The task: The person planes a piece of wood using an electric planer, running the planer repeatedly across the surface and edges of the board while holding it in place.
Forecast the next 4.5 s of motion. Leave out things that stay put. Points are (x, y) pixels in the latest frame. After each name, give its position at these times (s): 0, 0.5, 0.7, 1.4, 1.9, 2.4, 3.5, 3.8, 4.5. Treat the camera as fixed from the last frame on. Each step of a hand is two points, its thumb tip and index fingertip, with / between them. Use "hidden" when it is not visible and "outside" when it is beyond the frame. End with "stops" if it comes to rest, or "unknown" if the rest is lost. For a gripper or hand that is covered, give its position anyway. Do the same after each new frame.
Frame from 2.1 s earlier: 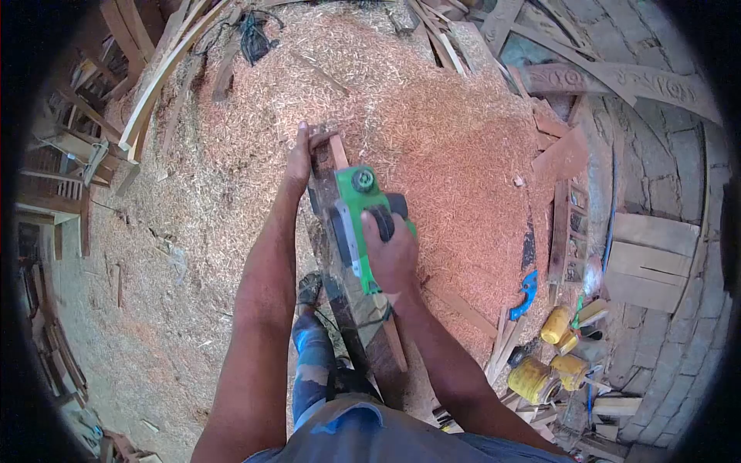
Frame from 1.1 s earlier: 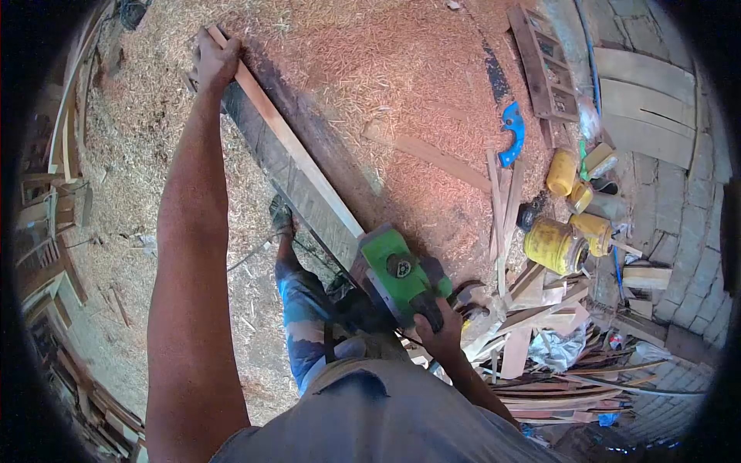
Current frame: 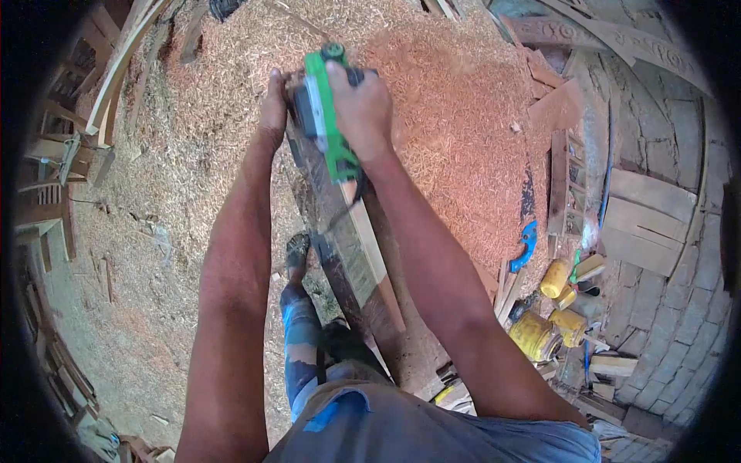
green electric planer: (325, 106) (413, 330) (418, 349) (384, 232) (350, 158) (417, 345) (342, 156) (411, 317) (394, 271)
narrow light wooden board: (359, 214) (350, 210) (349, 211) (339, 162) (372, 260) (350, 209) (373, 259) (355, 213) (349, 187)
left hand: (275, 71)/(294, 74) (318, 91)/(308, 71) (321, 90)/(308, 68) (307, 82)/(306, 72) (299, 78)/(295, 73) (316, 87)/(306, 69) (294, 75)/(313, 72) (319, 89)/(313, 70) (322, 89)/(311, 71)
right hand: (333, 68)/(350, 85) (412, 362)/(425, 350) (420, 382)/(428, 375) (390, 244)/(403, 241) (355, 133)/(366, 142) (421, 376)/(430, 367) (346, 126)/(359, 142) (417, 345)/(425, 336) (395, 295)/(408, 288)

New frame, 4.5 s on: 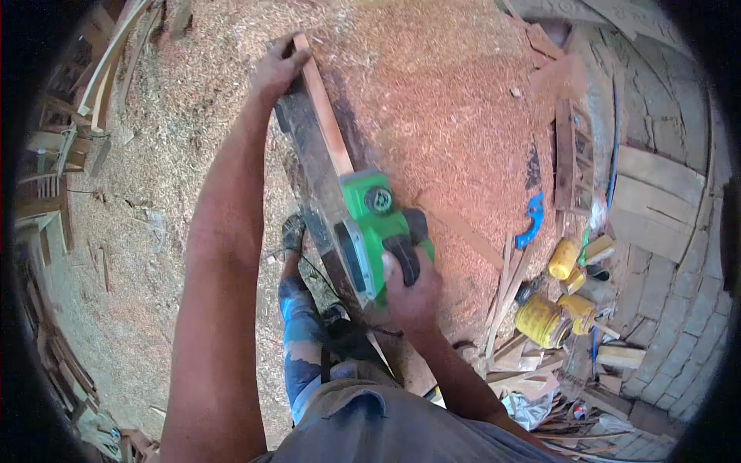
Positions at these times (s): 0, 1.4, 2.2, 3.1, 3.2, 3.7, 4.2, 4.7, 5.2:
green electric planer: (381, 231) (401, 290) (311, 84) (404, 280) (395, 254) (321, 78) (313, 54) (293, 7) (457, 335)
narrow light wooden board: (337, 150) (339, 162) (361, 219) (334, 157) (332, 147) (356, 208) (352, 189) (338, 162) (352, 183)
left hand: (306, 49)/(296, 34) (308, 48)/(300, 35) (264, 27)/(296, 36) (307, 45)/(296, 34) (304, 45)/(294, 34) (265, 25)/(294, 32) (390, 262)/(395, 244) (396, 262)/(396, 252) (328, 175)/(297, 149)
right hand: (382, 259)/(398, 253) (400, 328)/(416, 321) (307, 50)/(327, 65) (403, 319)/(422, 310) (395, 290)/(410, 284) (319, 61)/(346, 78) (310, 43)/(333, 59) outside (465, 342)/(468, 333)

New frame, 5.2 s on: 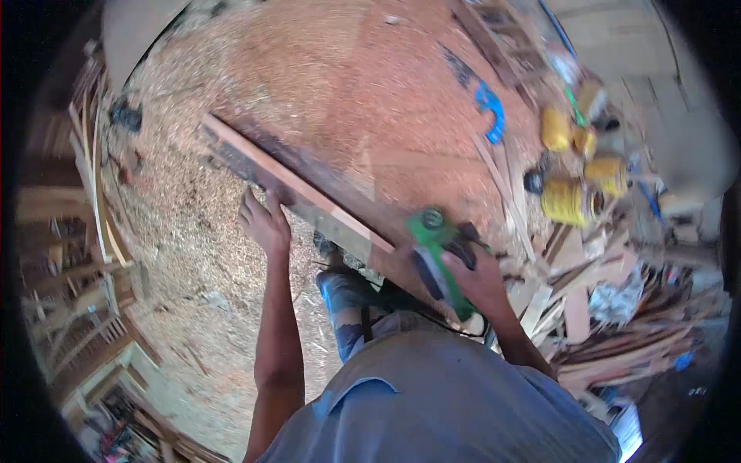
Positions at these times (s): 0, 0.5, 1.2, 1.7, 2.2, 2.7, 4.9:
green electric planer: (441, 255) (522, 347) (488, 341) (469, 311) (435, 280) (404, 251) (317, 175)
narrow light wooden board: (296, 185) (325, 186) (339, 212) (332, 205) (325, 205) (315, 191) (368, 215)
left hand: (273, 192)/(248, 189) (321, 150)/(271, 160) (332, 193)/(294, 181) (305, 163)/(262, 161) (263, 139)/(228, 131) (259, 142)/(226, 129) (208, 111)/(212, 117)
right hand: (447, 258)/(457, 248) (531, 349)/(527, 345) (494, 352)/(491, 344) (470, 337)/(481, 321) (438, 318)/(451, 300) (405, 291)/(425, 281) (271, 197)/(300, 187)

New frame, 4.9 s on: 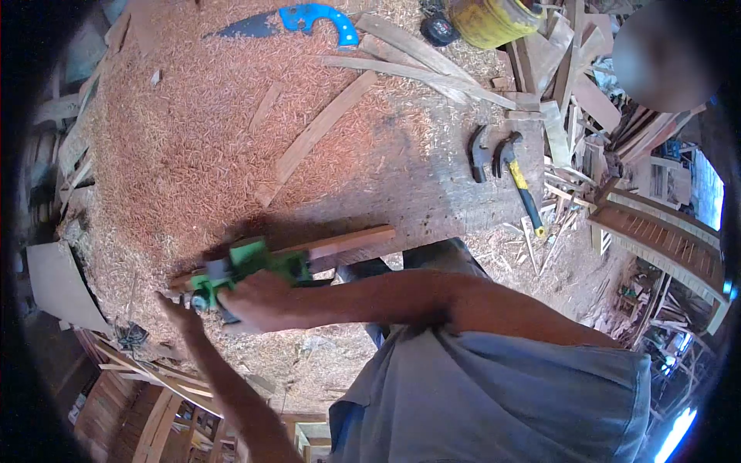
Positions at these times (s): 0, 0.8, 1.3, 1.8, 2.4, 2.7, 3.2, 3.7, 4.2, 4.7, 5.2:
green electric planer: (241, 275) (502, 244) (476, 249) (405, 244) (319, 261) (265, 281) (250, 297) (397, 235) (304, 266) (220, 301) (199, 302)
narrow light wooden board: (308, 250) (304, 275) (286, 267) (276, 262) (232, 283) (219, 285) (214, 272) (264, 256) (232, 272) (192, 290) (163, 323)
left hand: (155, 297)/(163, 288) (262, 250)/(246, 288) (233, 250)/(222, 289) (179, 266)/(164, 286) (180, 271)/(164, 289) (181, 268)/(163, 287) (172, 265)/(160, 279) (172, 277)/(161, 281) (168, 273)/(158, 288) (160, 287)/(158, 287) (206, 334)/(202, 328)
right hand: (234, 332)/(242, 299) (518, 264)/(517, 246) (496, 270)/(499, 252) (434, 266)/(439, 244) (349, 277)/(353, 260) (285, 295)/(287, 271) (254, 310)/(256, 279) (431, 260)/(430, 235) (332, 284)/(333, 266) (223, 310)/(227, 289) (189, 309)/(193, 283)

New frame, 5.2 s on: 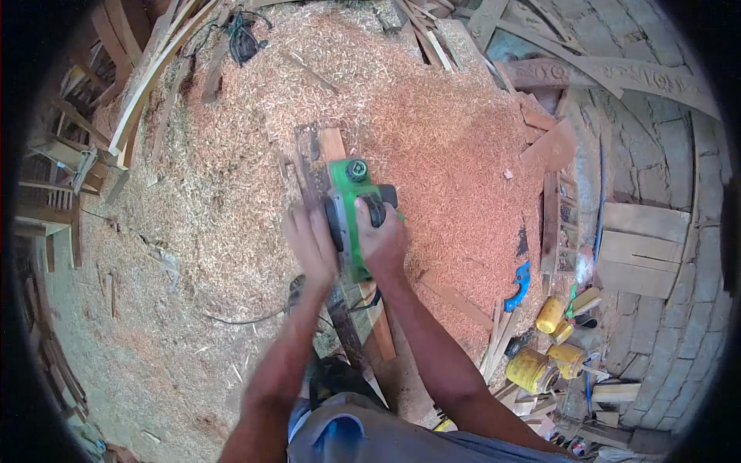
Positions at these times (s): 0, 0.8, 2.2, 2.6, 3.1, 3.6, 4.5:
green electric planer: (355, 214) (338, 150) (396, 345) (378, 275) (363, 239) (341, 180) (325, 126)
narrow light wooden board: (335, 150) (357, 241) (352, 242) (348, 215) (340, 182) (365, 276) (354, 223)
left hand: (320, 217)/(316, 205) (399, 335)/(407, 322) (353, 155)/(335, 125) (351, 154)/(335, 124) (329, 117)/(327, 112) (320, 114)/(322, 109) (392, 315)/(406, 285)
right hand: (357, 203)/(374, 210) (339, 121)/(347, 136) (392, 376)/(406, 369) (372, 299)/(389, 298) (361, 251)/(377, 254) (342, 166)/(358, 177) (326, 92)/(336, 110)

